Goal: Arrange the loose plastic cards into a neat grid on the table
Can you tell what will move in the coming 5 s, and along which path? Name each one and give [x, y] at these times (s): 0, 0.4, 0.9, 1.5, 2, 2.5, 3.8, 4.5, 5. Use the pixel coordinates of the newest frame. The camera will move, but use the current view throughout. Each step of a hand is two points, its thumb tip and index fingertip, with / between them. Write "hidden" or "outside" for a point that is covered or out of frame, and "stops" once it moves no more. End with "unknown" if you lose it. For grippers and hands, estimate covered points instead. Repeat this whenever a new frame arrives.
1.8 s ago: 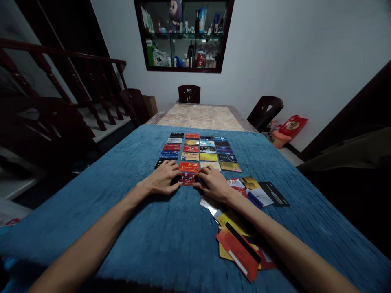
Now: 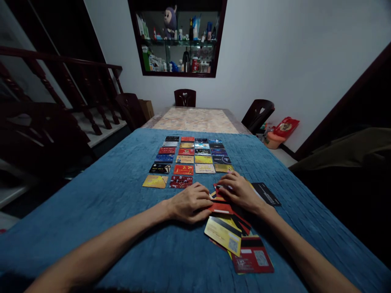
orange-red card with yellow lettering: [220, 208] [215, 195] [213, 191] [215, 185] [217, 191] [212, 196] [210, 190] [212, 186] [217, 184]
left hand: [212, 212]/[214, 210] [207, 194]/[211, 193] [202, 192]/[210, 187] [204, 192]/[211, 189] [208, 198]/[211, 192] [208, 196]/[210, 197] [199, 187]/[202, 186] [200, 184]/[203, 179] [208, 190]/[213, 174]
right hand: [219, 187]/[215, 187] [221, 188]/[216, 189] [222, 194]/[218, 195] [224, 182]/[223, 184] [224, 186]/[220, 186] [215, 194]/[212, 193] [216, 195]/[212, 185] [220, 189]/[214, 178] [226, 189]/[221, 175]

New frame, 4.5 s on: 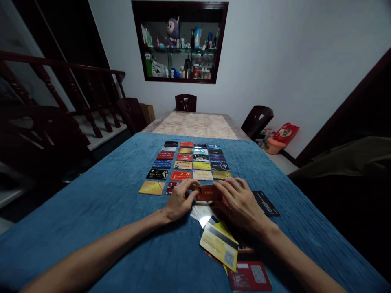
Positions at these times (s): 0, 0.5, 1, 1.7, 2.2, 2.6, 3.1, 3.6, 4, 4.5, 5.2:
orange-red card with yellow lettering: [209, 194] [214, 191] [225, 175] [232, 154] [230, 147] stops
left hand: [197, 192]/[200, 187] [205, 199]/[211, 182] [216, 182]/[222, 170] [225, 157]/[227, 154] [225, 150]/[226, 146] [225, 148]/[225, 146] [225, 149]/[225, 148] [223, 145]/[225, 146] [229, 164]/[229, 166] [219, 194]/[224, 190] [222, 210]/[225, 200]
right hand: [217, 197]/[211, 186] [223, 198]/[218, 183] [233, 182]/[227, 167] [238, 158]/[235, 153] [235, 150]/[232, 147] stops

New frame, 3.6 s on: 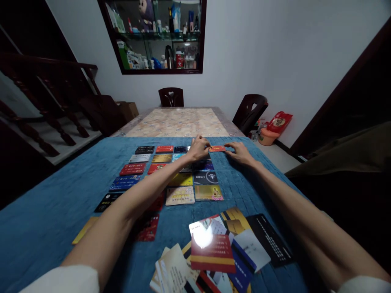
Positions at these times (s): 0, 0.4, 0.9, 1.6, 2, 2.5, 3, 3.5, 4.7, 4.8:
dark red card with gold stripe: [212, 252] [212, 252] [213, 252] [211, 249] [210, 251] [211, 246] [209, 231] stops
left hand: [209, 148]/[211, 150] [214, 179]/[216, 181] [197, 240]/[205, 230] [201, 272]/[207, 249] [199, 272]/[207, 250] [194, 256]/[205, 249] [190, 238]/[203, 229] [188, 238]/[204, 220] [185, 238]/[198, 225] [185, 240]/[199, 224]

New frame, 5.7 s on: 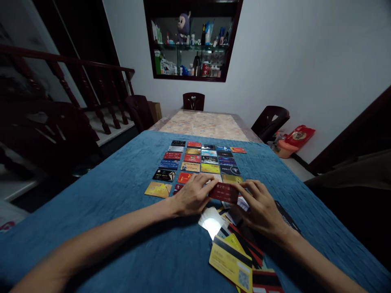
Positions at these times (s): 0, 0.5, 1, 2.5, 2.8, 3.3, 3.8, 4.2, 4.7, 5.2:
dark red card with gold stripe: [224, 193] [199, 176] [180, 157] [172, 157] stops
left hand: [210, 196]/[221, 182] [187, 178]/[197, 168] [170, 161]/[177, 154] [165, 159]/[170, 157] [166, 159]/[170, 157] [166, 157]/[170, 157] [168, 151]/[169, 154] [179, 156]/[180, 160] [203, 187]/[202, 192] [230, 214]/[227, 214]
right hand: [234, 199]/[230, 183] [209, 183]/[202, 167] [188, 163]/[184, 155] [180, 160]/[178, 159] [179, 160]/[178, 159] [180, 160]/[178, 157] [193, 159]/[190, 158] [210, 166]/[208, 168] [231, 186]/[226, 187] [250, 210]/[234, 204]

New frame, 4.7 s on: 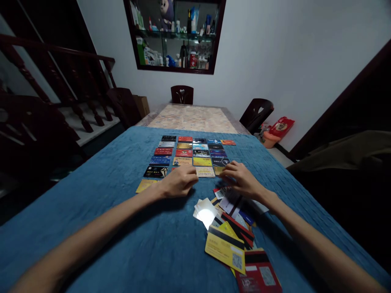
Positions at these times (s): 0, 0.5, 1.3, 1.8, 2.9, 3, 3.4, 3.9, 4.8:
lavender card: [231, 203] [231, 203] [233, 204] [233, 195] [232, 189] [232, 190] [230, 186] [228, 183] [217, 177]
left hand: [196, 181]/[195, 186] [223, 205]/[220, 204] [231, 206]/[225, 207] [229, 196]/[226, 201] [218, 189]/[226, 188] [220, 191]/[227, 189] [218, 183]/[225, 183] [217, 178]/[223, 179] [201, 182]/[212, 169]
right hand: [222, 177]/[218, 179] [241, 199]/[226, 194] [239, 207]/[230, 199] [240, 194]/[231, 194] [243, 188]/[235, 181] [243, 188]/[236, 181] [240, 190]/[235, 179] [238, 189]/[232, 176] [225, 182]/[220, 169]

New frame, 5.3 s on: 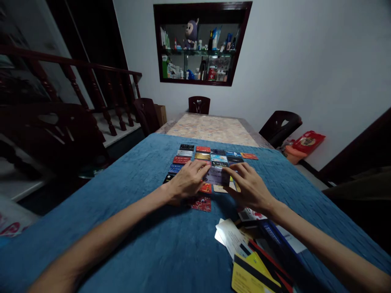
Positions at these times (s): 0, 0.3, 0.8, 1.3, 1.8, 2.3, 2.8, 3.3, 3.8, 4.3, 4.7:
lavender card: [217, 176] [200, 160] [186, 149] [184, 150] [184, 152] [184, 152] [185, 152] stops
left hand: [203, 180]/[212, 168] [190, 166]/[197, 156] [180, 152]/[184, 149] [179, 154]/[183, 152] [179, 155]/[182, 153] [179, 155]/[183, 153] [179, 152]/[182, 153] [185, 148]/[188, 150] [208, 165]/[211, 168] [242, 210]/[243, 210] [257, 229]/[254, 225]
right hand: [225, 183]/[219, 168] [209, 168]/[205, 156] [196, 155]/[193, 151] [193, 155]/[191, 154] [191, 156]/[190, 155] [191, 156]/[191, 155] [194, 155]/[192, 151] [208, 157]/[207, 159] [231, 174]/[229, 176] [256, 211]/[254, 212] [268, 233]/[259, 218]

